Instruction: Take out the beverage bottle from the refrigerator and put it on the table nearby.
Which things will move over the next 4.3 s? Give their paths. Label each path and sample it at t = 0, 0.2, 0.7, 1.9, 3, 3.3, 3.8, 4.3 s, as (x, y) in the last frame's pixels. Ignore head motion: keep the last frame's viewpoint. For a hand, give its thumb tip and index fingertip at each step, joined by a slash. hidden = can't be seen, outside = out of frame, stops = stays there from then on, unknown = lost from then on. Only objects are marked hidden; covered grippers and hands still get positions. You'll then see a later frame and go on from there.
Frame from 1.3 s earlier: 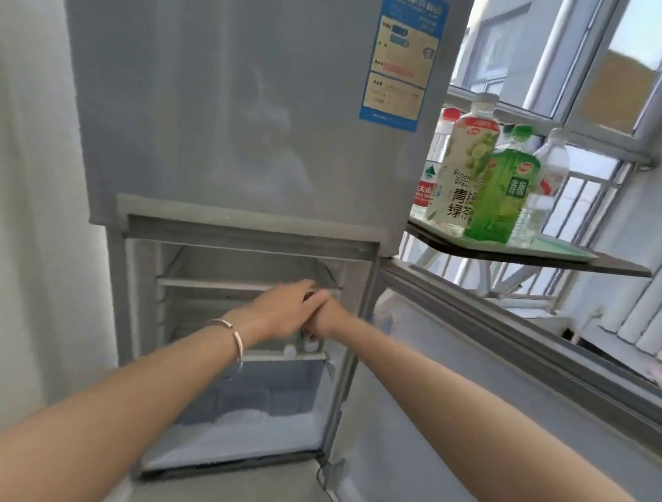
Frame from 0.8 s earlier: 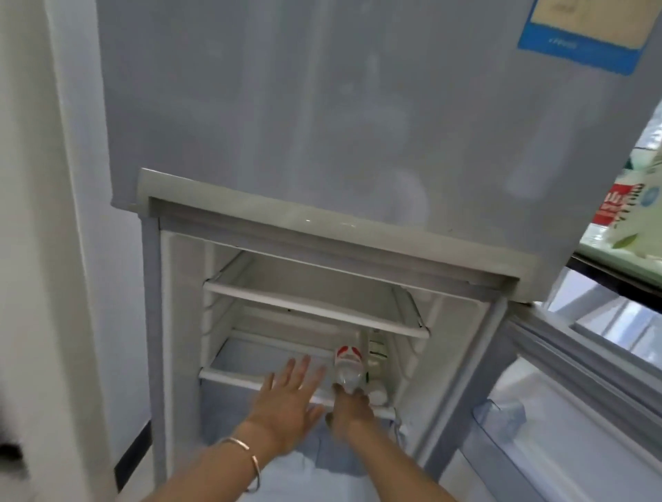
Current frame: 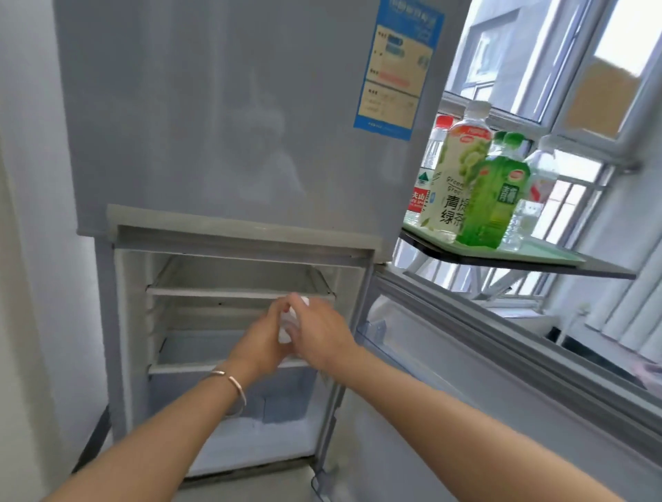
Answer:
clear water bottle with red and white label: (289, 324) (316, 307) (527, 144) (484, 178) stops
tea bottle with white cap and green neck label: hidden hidden hidden hidden (297, 334) (287, 354) (340, 285) (570, 180)
left hand: (301, 350)/(290, 308) (343, 298)/(311, 269) (515, 146)/(476, 126) (303, 306)/(293, 319) (280, 355)/(275, 323) (291, 357)/(277, 309) (369, 265)/(356, 254) (558, 189)/(542, 178)
right hand: (291, 325)/(287, 305) (339, 302)/(345, 260) (457, 188)/(516, 170) (303, 324)/(302, 316) (292, 354)/(291, 331) (294, 333)/(290, 317) (349, 287)/(367, 248) (521, 221)/(570, 200)

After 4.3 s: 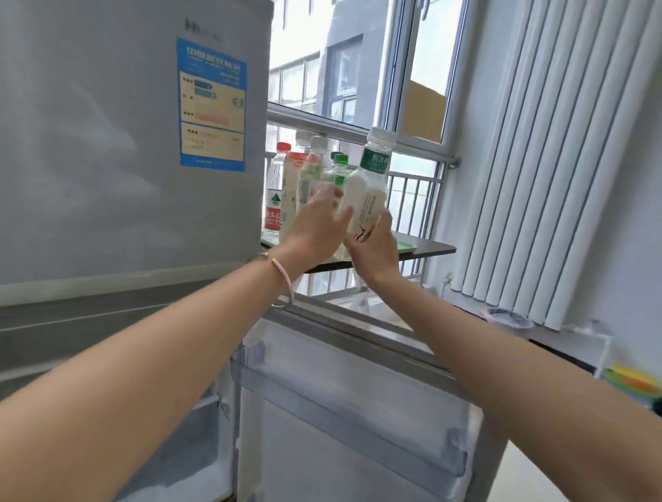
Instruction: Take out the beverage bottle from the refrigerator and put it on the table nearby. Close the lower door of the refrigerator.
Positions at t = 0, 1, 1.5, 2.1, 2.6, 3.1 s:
tea bottle with white cap and green neck label: (363, 197) (345, 205) stops
gray lower refrigerator door: (362, 414) (362, 414) (359, 411) (322, 464) outside (120, 422)
left hand: (351, 206)/(344, 197) (364, 240)/(357, 235) (333, 308)/(337, 307) (304, 340)/(300, 320) (118, 365)/(138, 349) (88, 391)/(43, 329)
right hand: (341, 231)/(373, 209) (345, 241)/(346, 234) (344, 314)/(346, 306) (311, 336)/(305, 335) (161, 339)/(163, 346) (79, 393)/(126, 310)

